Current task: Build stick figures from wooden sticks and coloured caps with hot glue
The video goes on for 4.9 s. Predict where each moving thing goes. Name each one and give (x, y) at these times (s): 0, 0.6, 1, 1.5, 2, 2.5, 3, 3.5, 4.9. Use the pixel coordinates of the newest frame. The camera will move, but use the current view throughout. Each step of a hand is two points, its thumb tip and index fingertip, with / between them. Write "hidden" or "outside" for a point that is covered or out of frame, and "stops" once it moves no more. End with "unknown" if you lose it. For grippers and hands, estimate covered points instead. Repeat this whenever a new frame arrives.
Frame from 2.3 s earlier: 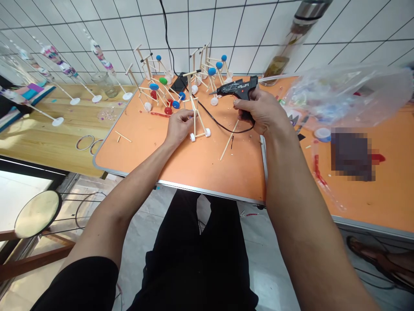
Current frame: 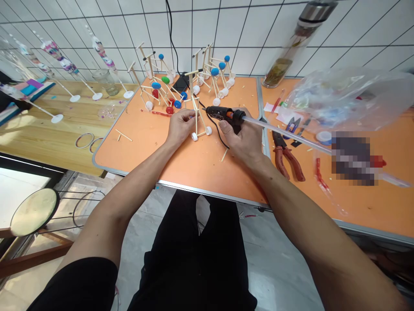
black hot glue gun: (227, 115) (227, 116) (226, 116) (225, 117) (224, 117) (223, 116) (223, 115) (223, 115) (217, 120)
right hand: (217, 120)/(221, 119) (217, 120)/(221, 119) (216, 120)/(220, 119) (216, 124)/(220, 121) (216, 124)/(219, 119) (215, 122)/(218, 118) (216, 121)/(218, 118) (214, 121)/(217, 118) (210, 126)/(215, 120)

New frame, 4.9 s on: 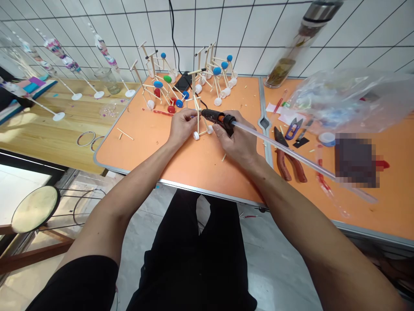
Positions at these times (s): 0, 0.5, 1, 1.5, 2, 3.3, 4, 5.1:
black hot glue gun: (219, 119) (219, 119) (217, 121) (217, 120) (219, 118) (228, 106) stops
right hand: (212, 125)/(217, 119) (211, 124)/(216, 119) (211, 126)/(215, 120) (211, 127)/(215, 120) (210, 124)/(216, 117) (220, 108)/(218, 111) (218, 109)/(218, 113) (217, 109)/(220, 115)

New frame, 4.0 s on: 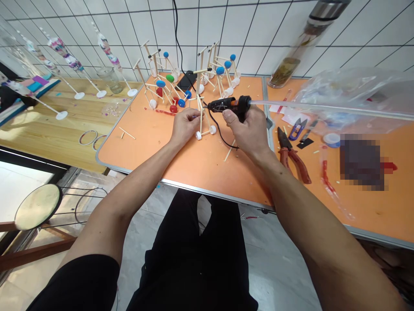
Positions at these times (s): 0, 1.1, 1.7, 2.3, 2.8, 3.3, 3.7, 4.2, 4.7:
black hot glue gun: (231, 105) (232, 105) (236, 105) (248, 98) (244, 109) (242, 115) (241, 116) (241, 118) (245, 115)
right hand: (221, 108)/(221, 113) (220, 109)/(222, 114) (225, 108)/(224, 114) (247, 88)/(247, 109) (234, 108)/(243, 114) (235, 121)/(249, 115) (237, 121)/(251, 115) (245, 128)/(256, 116) (251, 123)/(255, 114)

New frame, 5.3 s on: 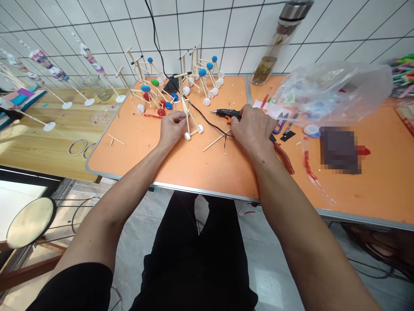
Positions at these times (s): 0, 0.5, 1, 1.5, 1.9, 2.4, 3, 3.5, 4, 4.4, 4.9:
right hand: (234, 118)/(238, 115) (212, 124)/(200, 121) (206, 127)/(193, 123) (204, 125)/(193, 123) (204, 126)/(193, 124) (204, 126)/(193, 125) (204, 127)/(193, 125) (206, 127)/(194, 123) (206, 126)/(195, 120) (207, 123)/(197, 116) (197, 103)/(189, 100)

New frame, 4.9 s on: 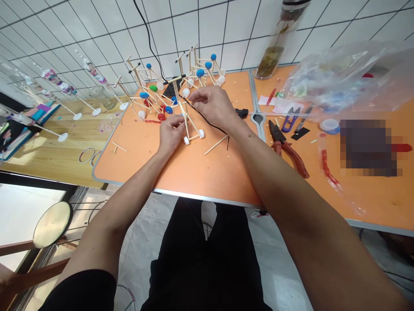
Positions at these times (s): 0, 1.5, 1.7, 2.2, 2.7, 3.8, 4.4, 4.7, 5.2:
right hand: (196, 105)/(188, 103) (194, 106)/(192, 104) (200, 115)/(195, 112) (201, 120)/(193, 115) (196, 127)/(191, 122) (194, 126)/(192, 127) stops

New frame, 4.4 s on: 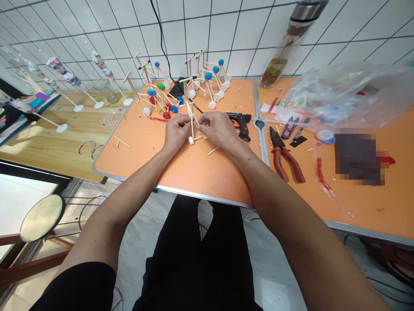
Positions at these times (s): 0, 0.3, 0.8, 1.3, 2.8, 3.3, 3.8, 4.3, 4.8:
right hand: (199, 126)/(196, 127) (200, 126)/(196, 127) (200, 126)/(196, 127) (208, 117)/(203, 117) stops

